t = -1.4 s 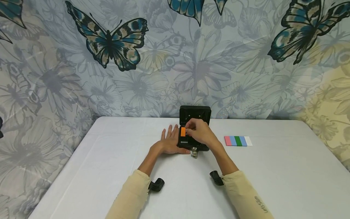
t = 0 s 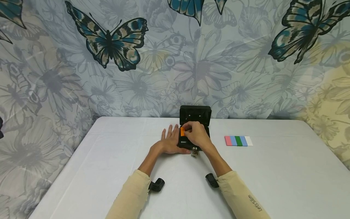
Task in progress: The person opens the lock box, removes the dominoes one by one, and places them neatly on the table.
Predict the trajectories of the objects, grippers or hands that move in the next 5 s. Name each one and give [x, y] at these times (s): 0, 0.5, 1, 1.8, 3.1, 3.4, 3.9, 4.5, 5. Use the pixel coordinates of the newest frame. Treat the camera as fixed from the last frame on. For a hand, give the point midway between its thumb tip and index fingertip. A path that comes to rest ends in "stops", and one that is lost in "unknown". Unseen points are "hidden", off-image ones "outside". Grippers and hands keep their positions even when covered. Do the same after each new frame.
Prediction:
orange domino: [183, 131] [182, 131] [184, 130] [187, 126] [201, 121] [205, 120] [213, 118] [224, 117] [236, 118]
right hand: [189, 130] [187, 131] [190, 129] [194, 125] [207, 120] [210, 118] [219, 116] [230, 115] [243, 116]

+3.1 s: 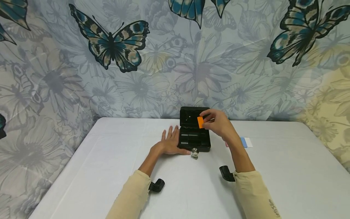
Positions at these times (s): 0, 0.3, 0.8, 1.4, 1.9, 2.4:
orange domino: [201, 122] [205, 120] [213, 119] [224, 118] [236, 119] [245, 124]
right hand: [207, 121] [210, 119] [219, 117] [230, 116] [242, 117] [253, 122]

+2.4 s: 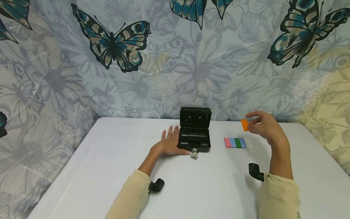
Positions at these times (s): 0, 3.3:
orange domino: [245, 125] [254, 144]
right hand: [252, 122] [242, 116]

